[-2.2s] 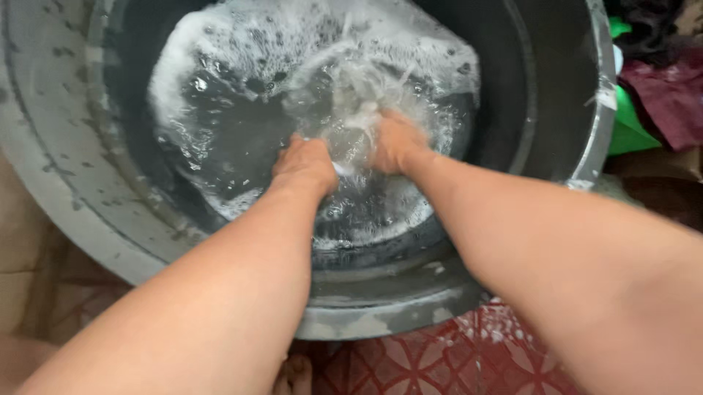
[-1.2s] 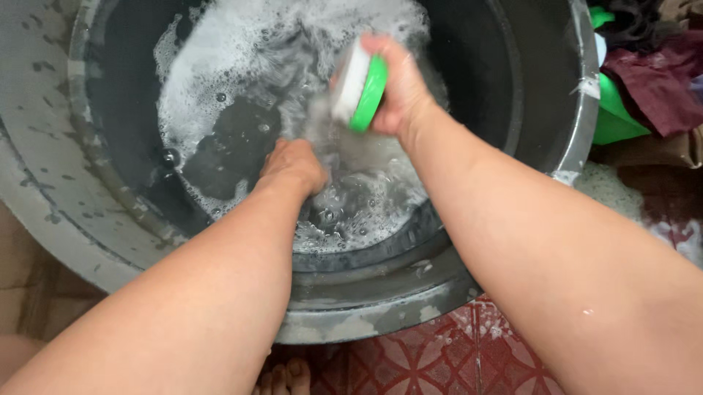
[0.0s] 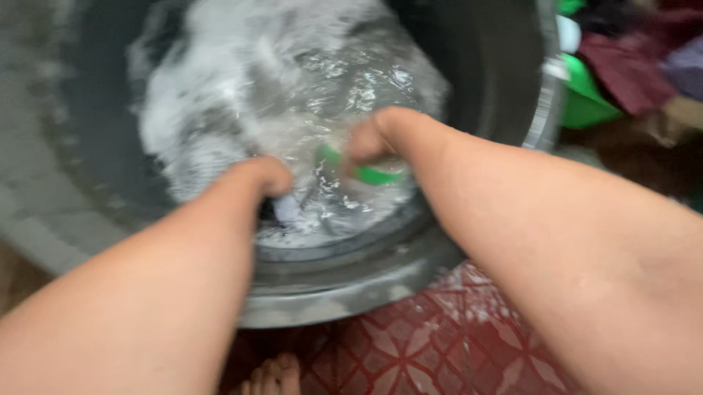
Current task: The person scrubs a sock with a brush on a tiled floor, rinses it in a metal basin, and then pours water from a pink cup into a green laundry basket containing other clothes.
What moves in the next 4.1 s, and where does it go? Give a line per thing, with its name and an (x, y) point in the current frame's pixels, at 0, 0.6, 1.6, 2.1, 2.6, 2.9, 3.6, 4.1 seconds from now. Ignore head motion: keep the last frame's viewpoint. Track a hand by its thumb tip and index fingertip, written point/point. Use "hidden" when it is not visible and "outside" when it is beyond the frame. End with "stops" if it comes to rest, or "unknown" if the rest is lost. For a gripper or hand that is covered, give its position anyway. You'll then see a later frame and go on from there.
green and white scrub brush: (357, 167) outside hidden hidden hidden hidden hidden hidden
white and black sock: (281, 208) outside hidden hidden hidden hidden hidden hidden
left hand: (296, 180)/(294, 180) outside unknown
right hand: (334, 162)/(339, 138) outside unknown

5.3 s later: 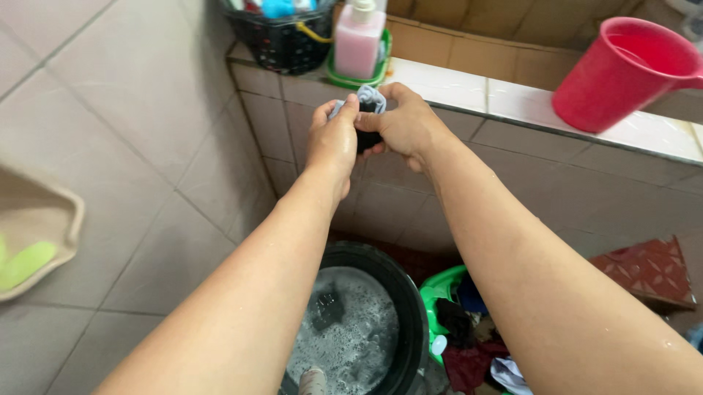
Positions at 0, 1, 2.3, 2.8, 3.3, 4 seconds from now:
white and black sock: (367, 116) (290, 135) (466, 211) (483, 318) stops
pink cup with long handle: (621, 77) (621, 77) (621, 77) (621, 77) (608, 84) (649, 85)
left hand: (351, 97)/(346, 104) (264, 110)/(265, 119) (499, 163)/(483, 172) (515, 180)/(513, 179) (534, 126)/(522, 120) (524, 133)/(514, 130)
right hand: (351, 116)/(366, 103) (299, 105)/(292, 110) (505, 213)/(510, 203) (560, 202)/(592, 189) (620, 108)/(648, 89) (621, 117)/(626, 124)

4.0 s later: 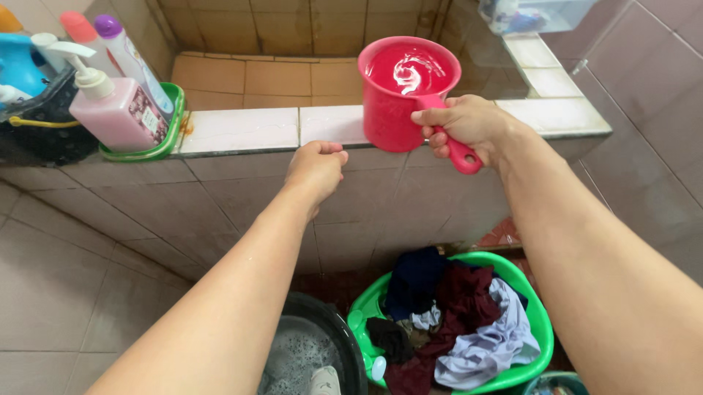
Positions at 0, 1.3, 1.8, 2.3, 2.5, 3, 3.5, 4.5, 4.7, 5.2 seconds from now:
pink cup with long handle: (406, 93) outside (480, 307) (501, 117) (438, 63) (359, 46) (346, 57) (522, 347) (564, 392) (673, 308)
left hand: (345, 156)/(342, 152) (371, 346)/(360, 325) (347, 322)/(338, 300) (339, 229)/(325, 193) (342, 189)/(322, 140) (327, 164)/(327, 99) (336, 168)/(340, 107) (453, 278)/(449, 258) (470, 301)/(466, 282) (440, 276)/(435, 255)
right hand: (416, 119)/(424, 125) outside (484, 367)/(486, 345) (449, 164)/(468, 158) (419, 111)/(435, 103) (376, 83)/(380, 81) (347, 70)/(360, 74) (495, 363)/(499, 374) outside (605, 334)/(612, 342)

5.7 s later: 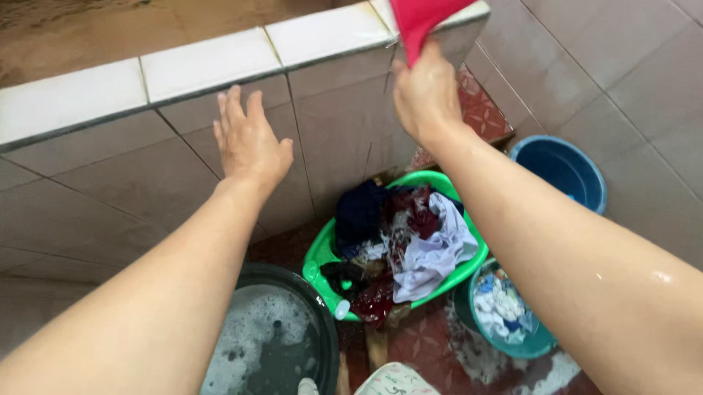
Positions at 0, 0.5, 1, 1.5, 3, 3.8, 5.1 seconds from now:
pink cup with long handle: (426, 13) outside outside hidden (507, 57) outside (465, 99)
left hand: (288, 143)/(254, 92) (264, 117)/(235, 38) (278, 112)/(260, 31) (265, 96)/(242, 28) (351, 126)/(340, 86) (261, 100)/(243, 28) (379, 122)/(376, 96)
right hand: (412, 72)/(434, 57) outside (291, 26)/(296, 32) unknown

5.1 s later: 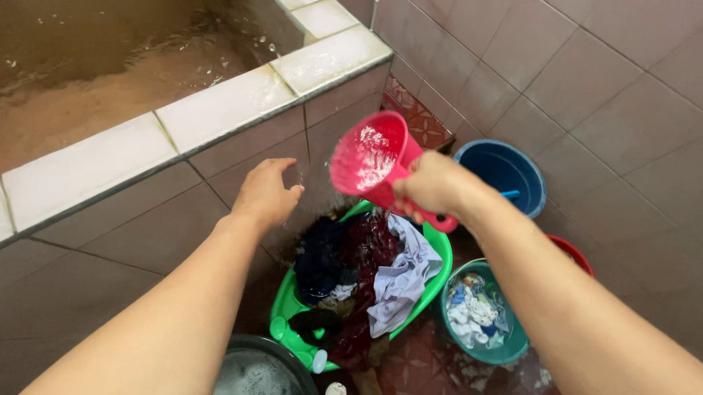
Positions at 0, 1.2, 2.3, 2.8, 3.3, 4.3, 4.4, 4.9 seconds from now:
pink cup with long handle: (376, 160) (321, 4) (85, 64) (98, 99) hidden hidden hidden hidden
large dark gray basin: (259, 371) (259, 371) (259, 371) (259, 371) (259, 371) (259, 371) (259, 371) outside
left hand: (297, 190)/(290, 161) (188, 178)/(131, 120) (111, 185)/(73, 119) (115, 287)/(3, 243) outside outside outside outside
right hand: (399, 188)/(405, 199) (321, 102)/(320, 78) (118, 22)/(127, 39) (117, 76)/(154, 87) outside/(75, 381) outside outside outside

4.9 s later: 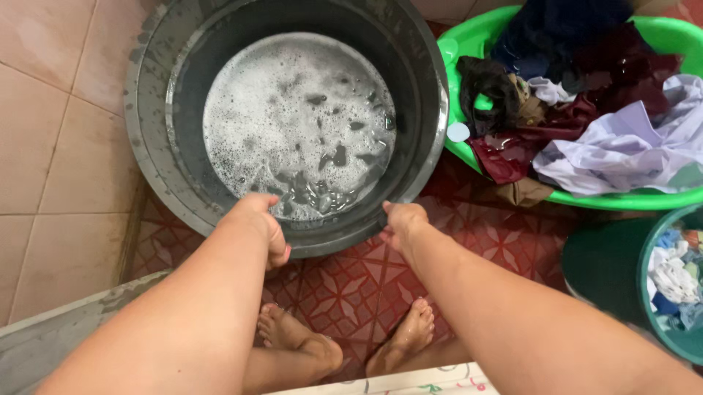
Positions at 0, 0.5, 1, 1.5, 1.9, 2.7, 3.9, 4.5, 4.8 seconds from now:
large dark gray basin: (289, 118) (298, 118) (253, 129) (196, 263) (115, 185) outside hidden hidden hidden
left hand: (274, 194)/(271, 228) (248, 209)/(247, 214) (162, 154)/(160, 167) (180, 186)/(174, 194) (273, 134)/(242, 137) (515, 118)/(488, 97) (163, 11)/(138, 53) unknown
right hand: (385, 195)/(386, 201) (391, 208)/(384, 205) (375, 166)/(370, 168) (263, 264)/(314, 233) (311, 237)/(344, 232) (475, 201)/(485, 207) (254, 112)/(316, 42) unknown

